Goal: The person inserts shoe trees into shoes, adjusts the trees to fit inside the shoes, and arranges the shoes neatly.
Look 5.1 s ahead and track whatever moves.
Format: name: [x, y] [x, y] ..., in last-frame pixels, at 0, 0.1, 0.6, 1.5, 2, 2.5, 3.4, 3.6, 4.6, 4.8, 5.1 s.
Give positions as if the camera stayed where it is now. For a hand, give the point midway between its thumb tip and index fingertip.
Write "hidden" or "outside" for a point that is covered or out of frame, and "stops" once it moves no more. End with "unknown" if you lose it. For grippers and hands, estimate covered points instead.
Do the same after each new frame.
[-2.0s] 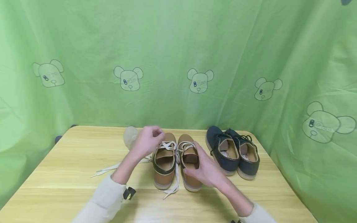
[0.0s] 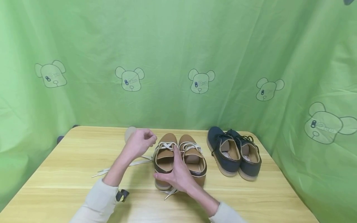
beige shoe tree insert: [129, 133] [129, 133] [129, 133] [129, 133] [129, 133] [137, 136] [137, 137] [138, 136] [141, 139] [143, 138] [148, 135]
left hand: [165, 138] [165, 139] [165, 141] [149, 127] [144, 131] [146, 135] [145, 136] [145, 135] [145, 136] [147, 135] [149, 133]

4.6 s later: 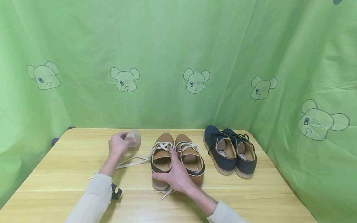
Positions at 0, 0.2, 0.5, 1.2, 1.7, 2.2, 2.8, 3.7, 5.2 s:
beige shoe tree insert: [133, 139] [135, 138] [139, 135] [146, 138] [151, 145] [149, 156] [150, 158] [154, 157] [162, 156]
left hand: [141, 136] [143, 135] [146, 134] [150, 135] [150, 141] [149, 150] [153, 153] [162, 154] [173, 155]

